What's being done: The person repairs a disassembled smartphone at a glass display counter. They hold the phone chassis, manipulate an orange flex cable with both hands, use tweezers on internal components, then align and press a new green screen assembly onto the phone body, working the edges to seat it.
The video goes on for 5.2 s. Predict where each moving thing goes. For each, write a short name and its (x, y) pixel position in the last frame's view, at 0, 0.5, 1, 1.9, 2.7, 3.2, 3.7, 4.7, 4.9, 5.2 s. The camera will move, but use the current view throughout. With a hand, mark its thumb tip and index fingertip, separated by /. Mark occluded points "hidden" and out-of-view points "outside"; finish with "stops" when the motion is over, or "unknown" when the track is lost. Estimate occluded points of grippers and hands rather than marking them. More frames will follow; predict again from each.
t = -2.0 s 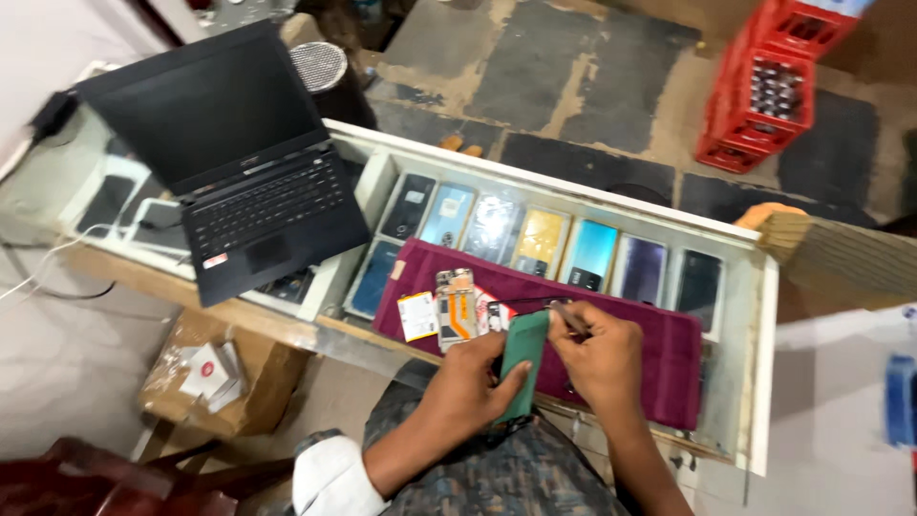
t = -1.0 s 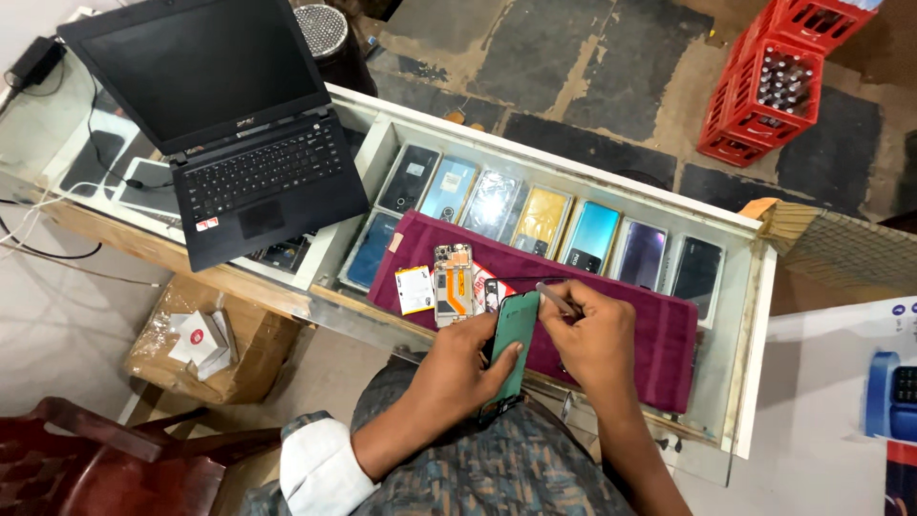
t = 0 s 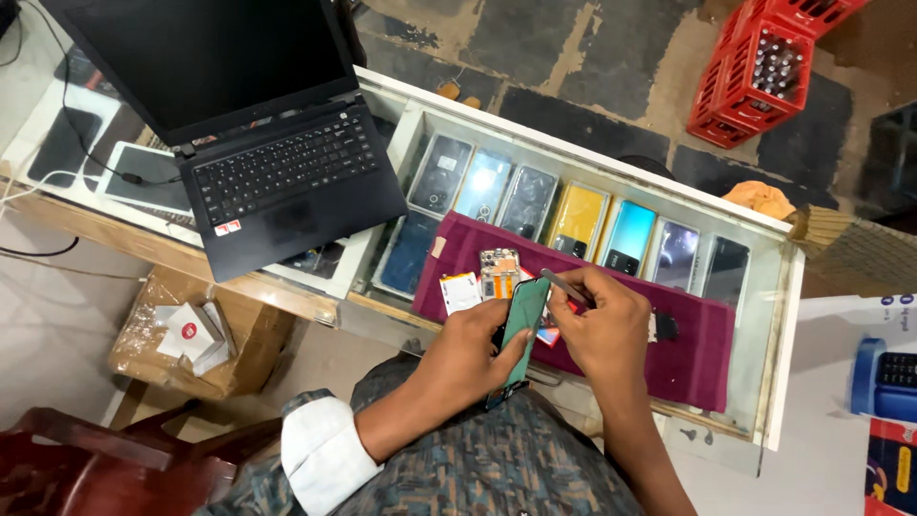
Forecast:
green phone screen assembly: (520, 335) (485, 319) (473, 321) (465, 317) (452, 313) (454, 307) (448, 310) (459, 322) stops
metal tweezers: (567, 288) (537, 281) (552, 268) (568, 245) (572, 244) (575, 274) (560, 257) (543, 267) (542, 266) (533, 272)
left hand: (529, 335)/(516, 326) (492, 322)/(487, 310) (480, 317)/(482, 306) (472, 305)/(485, 296) (458, 298)/(472, 289) (460, 290)/(473, 280) (454, 291)/(466, 281) (459, 307)/(469, 293) (459, 303)/(467, 288) (455, 302)/(464, 286)
right hand: (556, 288)/(561, 281) (528, 279)/(537, 272) (535, 274)/(535, 272) (531, 261)/(530, 266) (561, 259)/(555, 274) (538, 268)/(530, 277) (529, 250)/(549, 223) (519, 265)/(508, 268) (513, 268)/(502, 263) (500, 278)/(496, 263)

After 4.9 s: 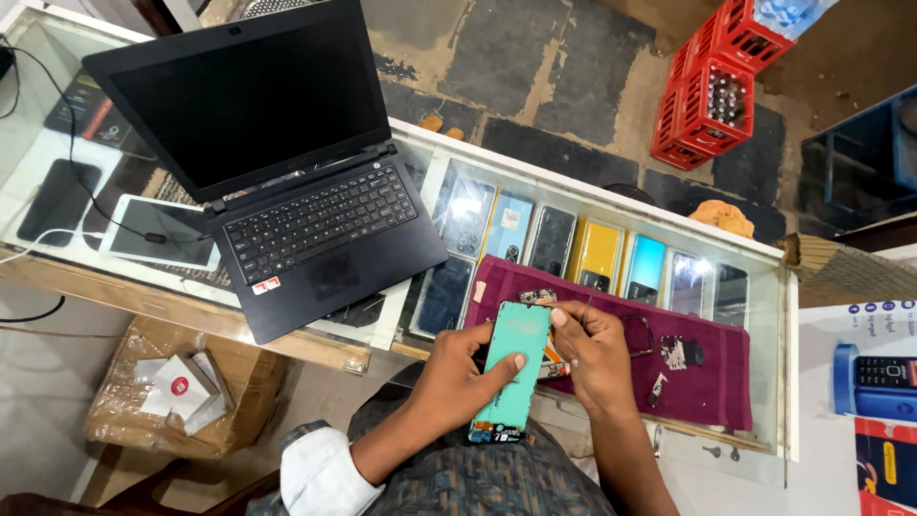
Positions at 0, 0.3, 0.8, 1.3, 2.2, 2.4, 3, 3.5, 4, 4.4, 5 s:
green phone screen assembly: (510, 370) (508, 369) (504, 366) (506, 364) (500, 363) (501, 364) (507, 369) (515, 374) (546, 378) (561, 410) (563, 407)
metal tweezers: (585, 311) (579, 318) (571, 324) (572, 312) (578, 311) (583, 315) (610, 339) (581, 361) (623, 372) (628, 393) (629, 394)
left hand: (521, 357)/(523, 340) (517, 356)/(521, 338) (512, 353)/(518, 333) (515, 354)/(520, 333) (507, 351)/(511, 334) (508, 350)/(511, 337) (517, 356)/(521, 346) (527, 359)/(529, 349) (560, 364)/(558, 347) (574, 397)/(568, 379) (577, 396)/(570, 377)
right hand: (557, 314)/(543, 308) (548, 326)/(539, 310) (540, 332)/(537, 325) (548, 317)/(539, 319) (549, 316)/(541, 321) (549, 321)/(547, 320) (581, 327)/(570, 339) (551, 351)/(540, 361) (596, 371)/(571, 371) (588, 401)/(579, 403) (593, 409)/(574, 402)

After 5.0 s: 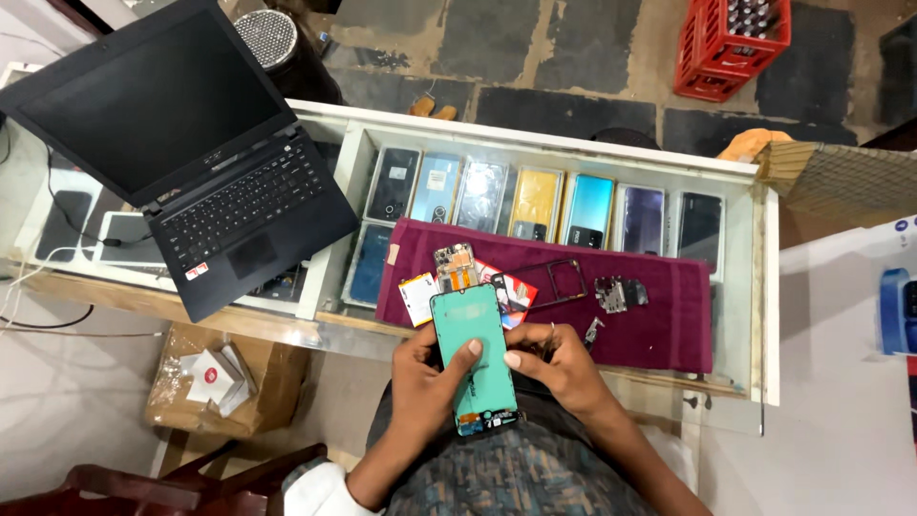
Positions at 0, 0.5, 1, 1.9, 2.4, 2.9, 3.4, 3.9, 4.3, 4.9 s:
green phone screen assembly: (474, 358) (483, 352) (497, 350) (488, 360) (486, 368) (490, 363) (492, 359) (489, 364) (479, 356) (481, 350)
metal tweezers: (552, 341) (560, 340) (564, 338) (559, 355) (554, 359) (555, 371) (560, 374) (553, 345) (548, 334) (550, 325)
left hand: (477, 345)/(478, 328) (486, 338)/(488, 324) (498, 338)/(496, 318) (490, 346)/(490, 329) (488, 355)/(488, 344) (497, 359)/(494, 347) (499, 358)/(492, 350) (493, 357)/(489, 337) (481, 344)/(481, 327) (483, 336)/(484, 321)
right hand: (510, 358)/(497, 354) (521, 352)/(507, 346) (528, 337)/(521, 347) (526, 361)/(511, 357) (520, 357)/(510, 364) (523, 361)/(523, 362) (528, 357)/(531, 352) (520, 345)/(516, 354) (518, 344)/(510, 343) (516, 343)/(509, 339)

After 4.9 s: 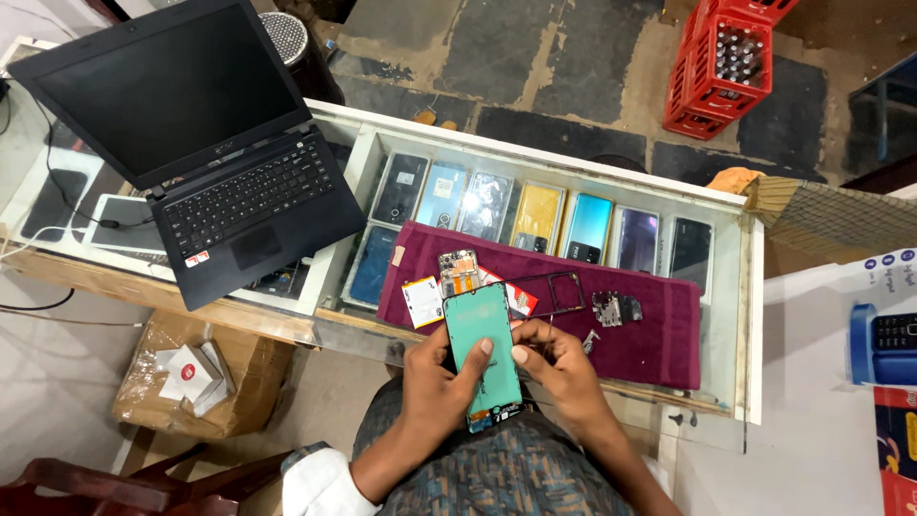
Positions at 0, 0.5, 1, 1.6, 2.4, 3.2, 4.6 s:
green phone screen assembly: (483, 355) (481, 355) (478, 355) (475, 357) (474, 354) (478, 349) (446, 329)
metal tweezers: (550, 335) (550, 341) (545, 353) (542, 351) (514, 367) (513, 365) (530, 382)
left hand: (487, 341)/(488, 327) (486, 342)/(487, 327) (484, 345)/(482, 332) (481, 347)/(480, 336) (481, 348)/(478, 336) (484, 341)/(481, 334) (443, 315)/(444, 307)
right hand: (517, 351)/(509, 347) (513, 367)/(509, 349) (512, 355)/(506, 346) (511, 361)/(506, 355) (505, 355)/(512, 350) (514, 353)/(520, 349) (528, 410)/(535, 392)

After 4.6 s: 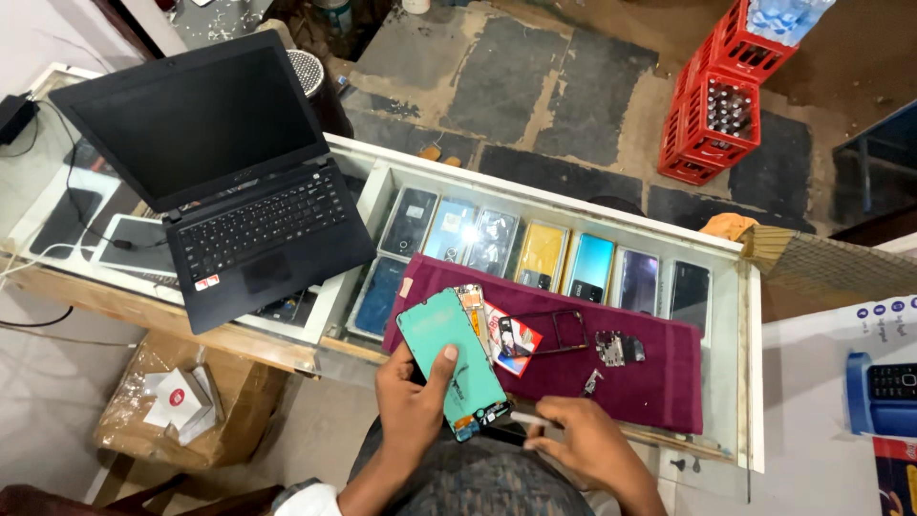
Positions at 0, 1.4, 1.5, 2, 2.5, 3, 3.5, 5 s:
green phone screen assembly: (453, 363) (495, 379) (491, 376) (483, 380) (486, 387) (485, 388) (524, 393) (505, 405)
metal tweezers: (533, 420) (550, 382) (548, 381) (546, 391) (547, 392) (552, 401) (585, 415) (598, 353)
left hand: (451, 348)/(452, 341) (498, 366)/(500, 358) (496, 364)/(497, 356) (486, 364)/(489, 355) (489, 374)/(490, 364) (492, 373)/(492, 362) (525, 395)/(526, 378) (477, 388)/(500, 380)
right hand: (530, 449)/(538, 430) (531, 390)/(531, 407) (528, 389)/(526, 405) (523, 409)/(511, 401) (523, 403)/(522, 416) (526, 418)/(518, 416) (558, 406)/(549, 413) (558, 369)/(559, 359)

